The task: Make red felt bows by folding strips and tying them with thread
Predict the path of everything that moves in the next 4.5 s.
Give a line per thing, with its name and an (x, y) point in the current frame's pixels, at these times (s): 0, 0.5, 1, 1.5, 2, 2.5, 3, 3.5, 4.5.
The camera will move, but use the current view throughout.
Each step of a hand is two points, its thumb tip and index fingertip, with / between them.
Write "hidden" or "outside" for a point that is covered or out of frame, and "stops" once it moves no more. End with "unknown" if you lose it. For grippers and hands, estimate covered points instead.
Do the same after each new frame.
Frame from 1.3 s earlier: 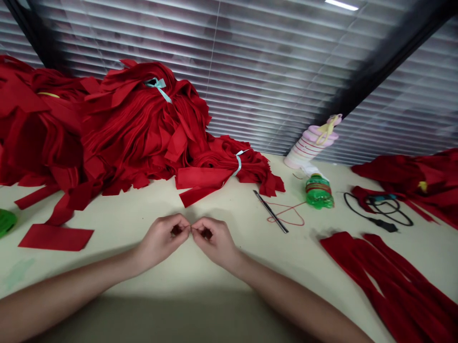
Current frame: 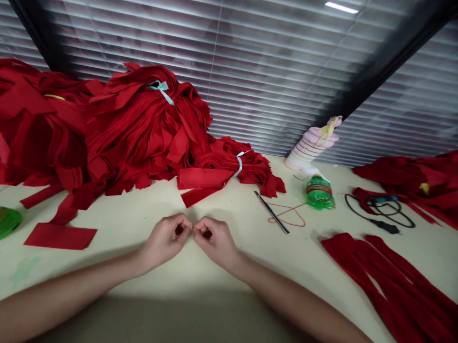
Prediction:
left hand: (192, 228)/(189, 235) (192, 225)/(191, 231) (192, 223)/(190, 229) (193, 221)/(191, 224) (191, 225)/(189, 229) (194, 226)/(196, 221) (194, 226)/(196, 227) (192, 222)/(194, 221) (195, 226)/(196, 224)

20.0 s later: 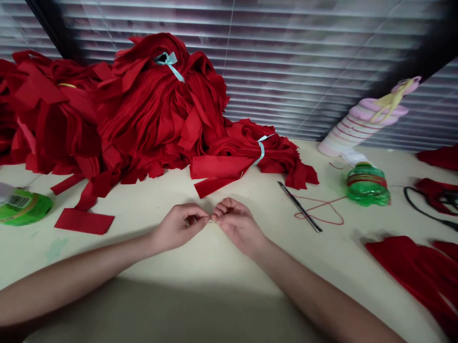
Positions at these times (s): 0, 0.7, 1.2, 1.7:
right hand: (220, 219)/(232, 210) (212, 220)/(229, 216) (211, 222)/(224, 221) (223, 226)/(221, 221)

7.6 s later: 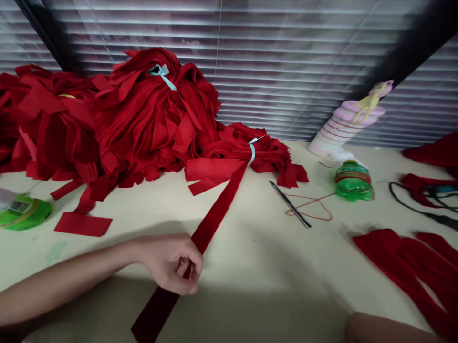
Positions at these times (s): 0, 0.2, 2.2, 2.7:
left hand: (192, 291)/(192, 292) (191, 291)/(192, 293) (200, 220)/(207, 214) (198, 214)/(202, 209)

